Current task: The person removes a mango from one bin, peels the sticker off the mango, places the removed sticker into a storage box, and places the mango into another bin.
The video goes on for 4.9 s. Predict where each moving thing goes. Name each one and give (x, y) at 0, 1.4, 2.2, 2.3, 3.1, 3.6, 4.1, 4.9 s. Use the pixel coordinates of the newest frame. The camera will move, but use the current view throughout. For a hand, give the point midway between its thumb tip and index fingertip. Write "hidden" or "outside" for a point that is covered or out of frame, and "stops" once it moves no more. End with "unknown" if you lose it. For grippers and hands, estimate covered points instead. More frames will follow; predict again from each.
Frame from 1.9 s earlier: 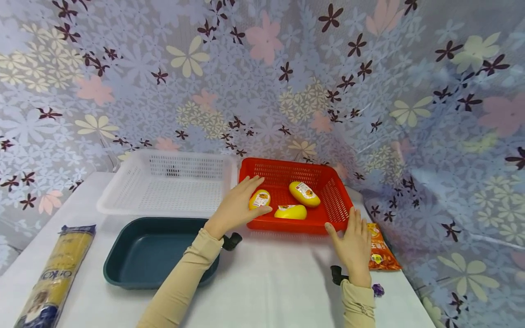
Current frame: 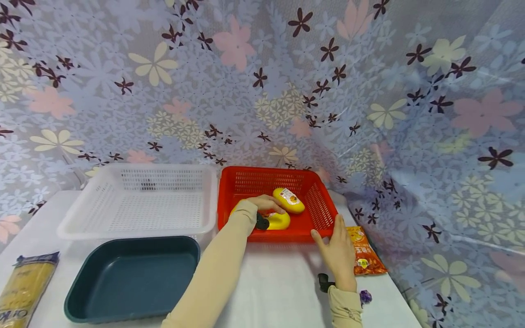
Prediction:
yellow mango: (276, 220) (284, 208) (281, 213) (281, 220) (273, 261) (256, 284) (249, 287) (255, 289)
white fruit sticker: hidden hidden (276, 206) (276, 214) (267, 254) (251, 276) (247, 279) (252, 281)
left hand: (290, 207) (294, 200) (289, 208) (290, 215) (279, 255) (264, 278) (259, 280) (257, 275)
right hand: (331, 221) (332, 221) (331, 221) (331, 221) (330, 221) (327, 221) (298, 231) (269, 276)

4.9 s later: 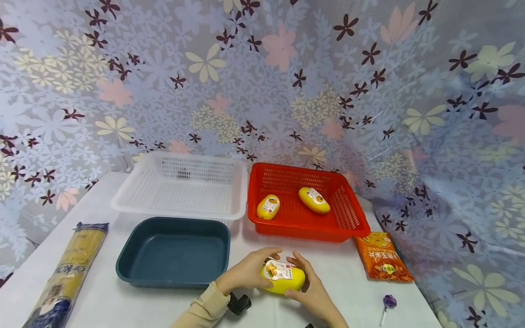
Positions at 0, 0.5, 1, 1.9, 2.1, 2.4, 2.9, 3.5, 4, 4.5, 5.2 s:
white fruit sticker: (278, 271) (280, 273) (284, 277) (254, 243) (231, 231) (214, 231) (208, 247) (202, 246) stops
left hand: (284, 265) (286, 266) (294, 267) (262, 223) (237, 217) (219, 215) (220, 237) (214, 235) (213, 234) (201, 225) (138, 195)
right hand: (295, 268) (289, 276) stops

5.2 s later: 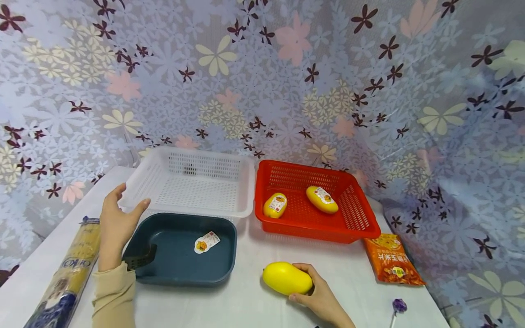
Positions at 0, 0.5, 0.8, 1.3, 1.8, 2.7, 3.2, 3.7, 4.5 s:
yellow mango: (287, 279) (286, 272) (278, 259) (256, 223) (236, 200) (211, 191) (208, 199) (211, 205) (214, 208)
right hand: (295, 277) (295, 271) (287, 257) (266, 223) (247, 201) (223, 191) (220, 197) (219, 198) (239, 202)

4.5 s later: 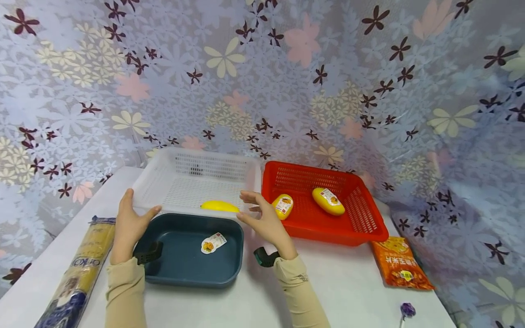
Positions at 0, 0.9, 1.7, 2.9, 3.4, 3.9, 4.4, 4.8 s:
yellow mango: (282, 207) (282, 207) (282, 207) (282, 207) (282, 207) (286, 205) (292, 204) (302, 197)
white fruit sticker: (284, 204) (284, 204) (284, 204) (284, 204) (288, 204) (292, 203) (297, 201) (304, 195)
left hand: (152, 198) (161, 200) (227, 204) (309, 190) (309, 194) (300, 206) (309, 204) (318, 197)
right hand: (246, 203) (316, 212) (373, 217) (375, 225) stops

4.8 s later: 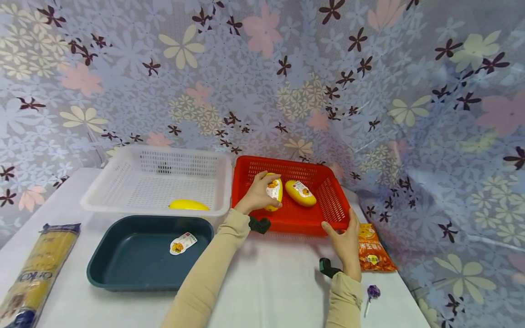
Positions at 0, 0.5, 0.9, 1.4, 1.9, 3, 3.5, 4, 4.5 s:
yellow mango: (272, 191) (275, 198) (265, 232) (251, 255) (246, 266) stops
white fruit sticker: (273, 189) (274, 202) (264, 237) (251, 259) (248, 266) (246, 263) (249, 262) (250, 266) (250, 269)
left hand: (288, 190) (289, 200) (281, 234) (269, 256) (263, 265) (257, 258) (255, 257) (251, 260) (256, 260)
right hand: (344, 214) (344, 214) (346, 214) (347, 214) (346, 212) (256, 257) (252, 261) stops

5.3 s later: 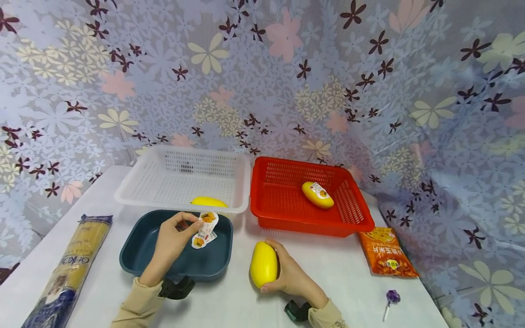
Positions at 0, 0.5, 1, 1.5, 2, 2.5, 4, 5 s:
yellow mango: (264, 265) (264, 265) (264, 265) (263, 265) (264, 265) (264, 265) (260, 265) (239, 190)
white fruit sticker: (208, 224) (190, 226) (183, 236) (179, 238) stops
left hand: (209, 221) (190, 220) (187, 230) (187, 229) (193, 231) (142, 190) stops
right hand: (269, 261) (270, 261) (269, 261) (269, 261) (269, 260) (270, 260) (264, 260) (245, 187)

